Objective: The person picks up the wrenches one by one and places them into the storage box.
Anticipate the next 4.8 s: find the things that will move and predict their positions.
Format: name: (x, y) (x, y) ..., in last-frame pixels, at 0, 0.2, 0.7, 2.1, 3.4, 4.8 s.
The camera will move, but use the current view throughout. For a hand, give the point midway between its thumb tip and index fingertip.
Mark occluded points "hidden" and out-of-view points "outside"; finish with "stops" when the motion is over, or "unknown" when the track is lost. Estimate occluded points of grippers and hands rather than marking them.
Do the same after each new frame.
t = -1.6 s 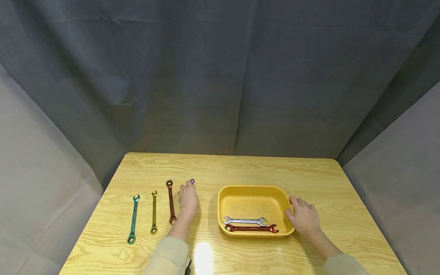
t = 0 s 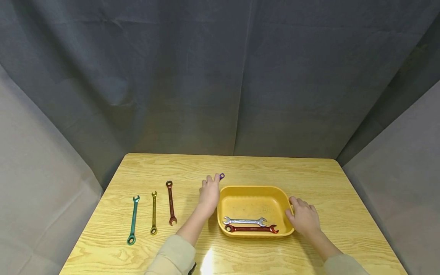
small purple wrench: hidden (213, 190) (222, 191) (241, 198) (246, 208) (247, 215)

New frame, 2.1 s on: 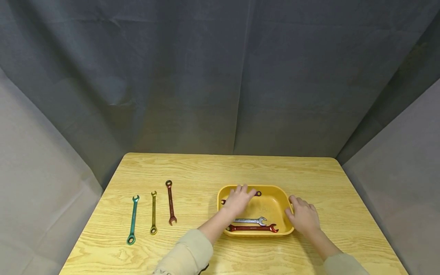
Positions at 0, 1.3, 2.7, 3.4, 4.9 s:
small purple wrench: (241, 198) (246, 208) (247, 214) stops
left hand: (254, 193) (260, 204) (261, 213) (260, 212) (253, 197)

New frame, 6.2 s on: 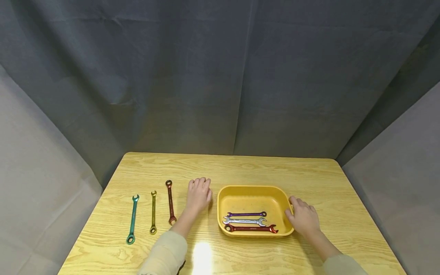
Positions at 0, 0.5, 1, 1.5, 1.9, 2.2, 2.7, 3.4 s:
left hand: (217, 183) (203, 186) (194, 188) (187, 189) (182, 189) (180, 191) stops

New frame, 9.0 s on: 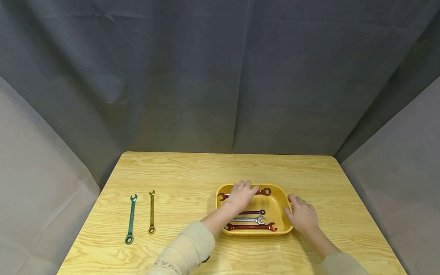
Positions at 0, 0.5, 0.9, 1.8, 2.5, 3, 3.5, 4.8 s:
dark red ratchet wrench: hidden (247, 197) (247, 201) (248, 205) stops

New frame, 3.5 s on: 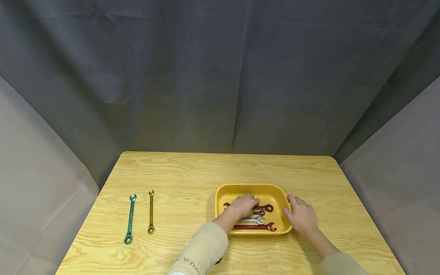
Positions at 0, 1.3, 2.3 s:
left hand: (261, 206) (264, 206) (250, 203)

